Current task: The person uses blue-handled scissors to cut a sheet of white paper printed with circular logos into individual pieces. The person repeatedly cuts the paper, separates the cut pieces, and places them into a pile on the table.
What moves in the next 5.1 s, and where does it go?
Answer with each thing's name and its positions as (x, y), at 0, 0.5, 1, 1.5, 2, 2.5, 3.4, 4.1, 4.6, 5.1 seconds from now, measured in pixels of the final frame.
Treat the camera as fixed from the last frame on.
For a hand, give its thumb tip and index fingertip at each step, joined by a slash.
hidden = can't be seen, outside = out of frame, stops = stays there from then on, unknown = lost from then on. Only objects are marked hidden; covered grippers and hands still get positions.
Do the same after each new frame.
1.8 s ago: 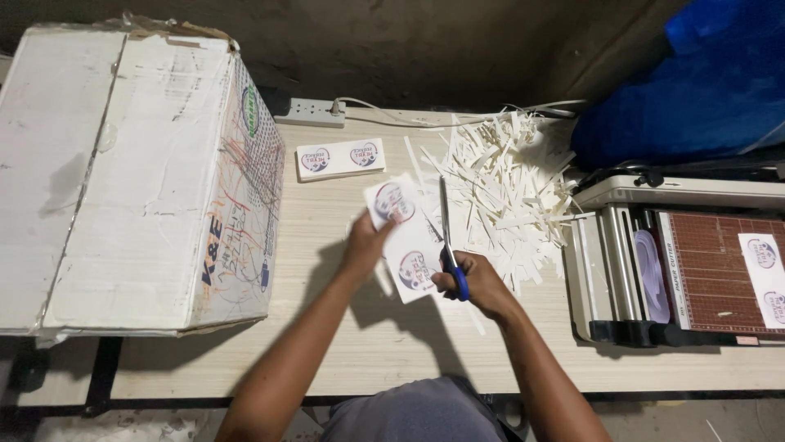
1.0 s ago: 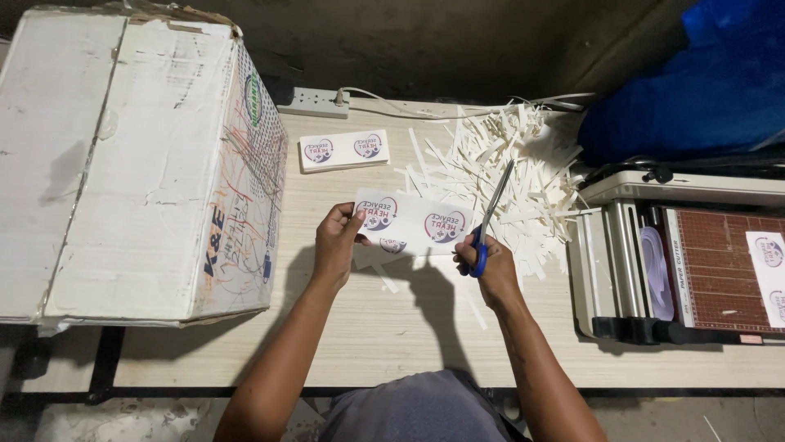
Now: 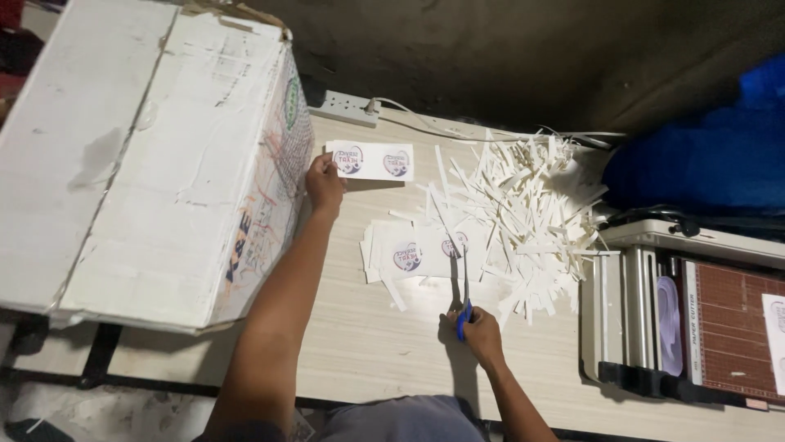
blue-handled scissors: (466, 295) (470, 295) (469, 299) (467, 296) (469, 296) (468, 297) (525, 277) (502, 256) (452, 296) (457, 286)
white paper strip with two logos: (429, 250) (429, 250) (436, 256) (440, 257) (443, 258) (440, 258) (456, 253) (417, 250) (392, 215) (399, 217)
left hand: (333, 162)/(336, 156) (345, 168)/(334, 149) (398, 265)/(389, 235) (400, 265)/(390, 241) (398, 253)/(395, 234) (396, 251)/(392, 244) (407, 227)/(407, 221) (460, 271)/(458, 261) (441, 231)/(435, 222) (448, 232)/(441, 225)
right hand: (449, 313)/(458, 324) (453, 311)/(459, 320) (452, 318)/(460, 330) (453, 317)/(461, 328) (454, 319)/(460, 327) (453, 319)/(461, 330) (506, 279)/(495, 282) (470, 269)/(475, 275) (430, 319)/(433, 319) (434, 308)/(439, 316)

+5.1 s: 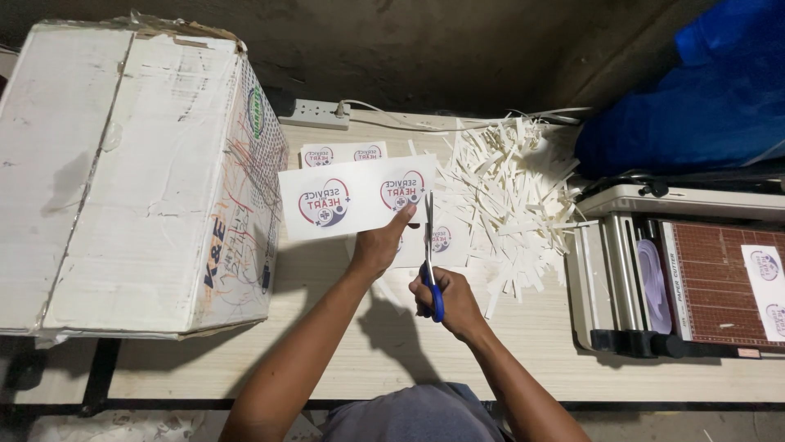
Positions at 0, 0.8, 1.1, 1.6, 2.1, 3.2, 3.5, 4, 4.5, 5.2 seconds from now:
blue-handled scissors: (429, 260) (440, 250) (440, 249) (453, 244) (474, 227) (428, 265) stops
white paper strip with two logos: (358, 196) (370, 203) (373, 203) (380, 202) (422, 200) (396, 160) stops
left hand: (412, 209)/(407, 204) (422, 221)/(420, 212) (423, 223)/(421, 215) (422, 232)/(419, 226) (426, 240)/(419, 223) (405, 206)/(396, 184) stops
right hand: (409, 283)/(416, 292) (418, 268)/(425, 279) (418, 268)/(426, 279) (429, 264)/(433, 271) (444, 244)/(448, 247) (409, 288)/(414, 294) stops

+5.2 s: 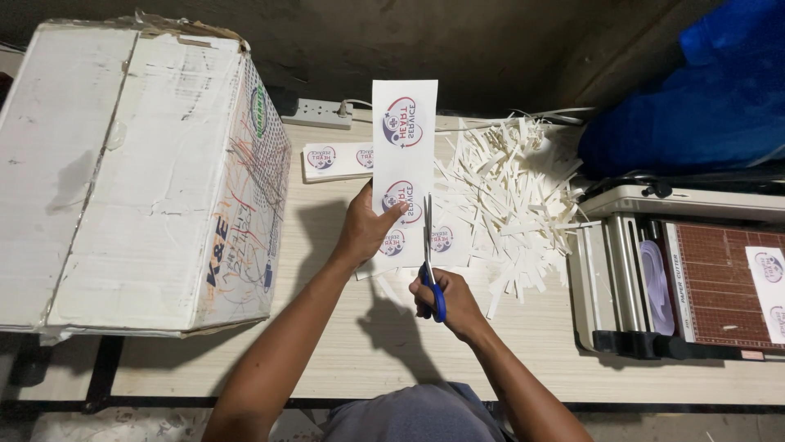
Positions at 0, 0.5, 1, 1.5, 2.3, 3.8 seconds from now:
blue-handled scissors: (429, 262) (430, 259) (439, 251) (438, 248) (444, 235) (487, 208)
white paper strip with two logos: (402, 157) (402, 157) (418, 175) (415, 174) (421, 184) (437, 223)
left hand: (408, 204)/(400, 183) (408, 206)/(399, 182) (418, 221)/(409, 198) (419, 221)/(410, 198) (421, 231)/(414, 206) (425, 264)/(425, 237)
right hand: (410, 285)/(417, 293) (410, 282)/(419, 294) (417, 271)/(424, 282) (417, 269)/(425, 280) (420, 250)/(422, 262) (460, 222)/(457, 233)

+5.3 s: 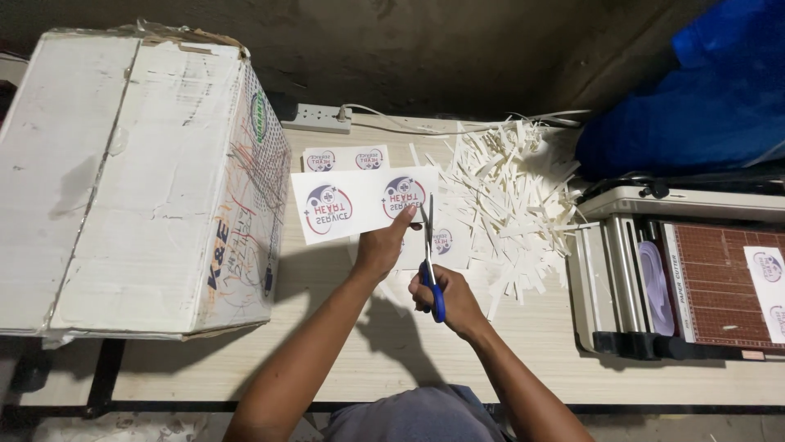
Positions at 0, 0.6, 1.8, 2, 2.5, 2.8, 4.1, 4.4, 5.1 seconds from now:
blue-handled scissors: (430, 262) (431, 258) (477, 230) (475, 228) (430, 270) (431, 266) (434, 260) stops
white paper strip with two logos: (364, 203) (368, 203) (421, 204) (430, 194) (401, 156) (408, 157) (413, 164) stops
left hand: (412, 210)/(411, 218) (416, 210)/(414, 210) (423, 250)/(425, 245) (435, 241)/(431, 229) (410, 205)/(404, 197) (415, 206)/(410, 198) (417, 212)/(414, 203) (420, 214)/(415, 209) (421, 213)/(416, 209)
right hand: (410, 286)/(414, 290) (410, 281)/(418, 291) (444, 252)/(449, 250) (447, 246)/(450, 246) (411, 294)/(415, 296) (411, 289)/(416, 296) (413, 283)/(417, 289) (413, 277)/(420, 286) (413, 276)/(421, 289)

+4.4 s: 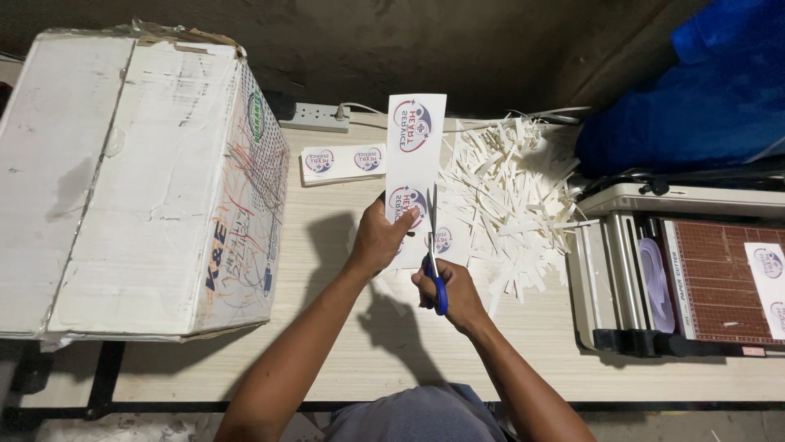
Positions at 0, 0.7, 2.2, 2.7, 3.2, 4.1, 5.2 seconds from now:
blue-handled scissors: (433, 254) (433, 252) (448, 237) (461, 229) (501, 209) (459, 264) (443, 277)
white paper strip with two logos: (413, 163) (412, 164) (427, 191) (436, 204) (445, 237) (368, 199) (343, 158)
left hand: (419, 211)/(414, 206) (419, 211)/(415, 206) (430, 240)/(430, 231) (431, 256)/(435, 242) (430, 280)/(431, 259) (334, 215)/(332, 209) (360, 225)/(358, 215)
right hand: (413, 275)/(420, 284) (413, 273)/(421, 286) (424, 250)/(431, 267) (436, 241)/(431, 244) (471, 223)/(470, 232) (446, 274)/(450, 282) (446, 298)/(457, 296)

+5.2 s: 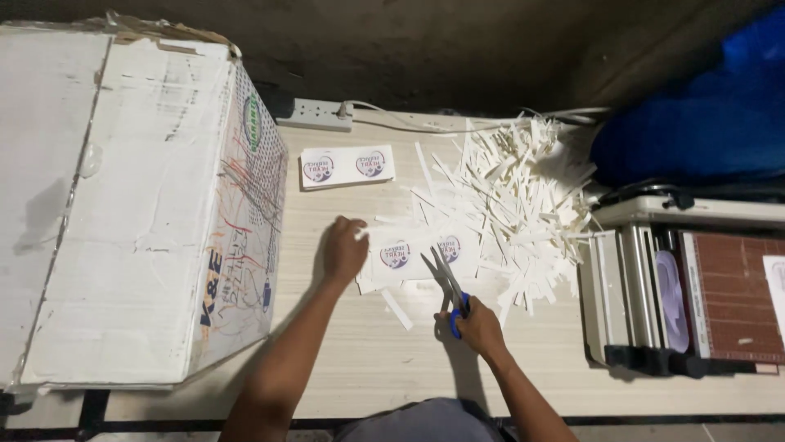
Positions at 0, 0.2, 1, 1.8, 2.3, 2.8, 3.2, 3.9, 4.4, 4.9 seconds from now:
blue-handled scissors: (451, 292) (451, 293) (448, 289) (487, 287) (541, 273) (546, 254) (586, 256) (524, 260) (443, 306) (449, 291)
white paper strip with two logos: (420, 252) (419, 255) (428, 252) (469, 256) (493, 251) (475, 248) (538, 247) (432, 267) (365, 240) (375, 240)
left hand: (364, 238)/(362, 228) (379, 259)/(368, 238) (388, 255)/(376, 240) (457, 227)/(446, 225) (441, 218)/(439, 215) (389, 232)/(391, 231) (417, 251)/(417, 246) (468, 291)/(465, 280) (416, 237)/(412, 224) (426, 240)/(418, 228)
right hand: (454, 315)/(465, 313) (442, 316)/(464, 319) (454, 314)/(461, 307) (466, 302)/(471, 309) (522, 271)/(510, 275) (521, 263)/(522, 266) (574, 270)/(577, 278) (494, 274)/(494, 280) (422, 331)/(425, 324) (427, 318)/(432, 322)

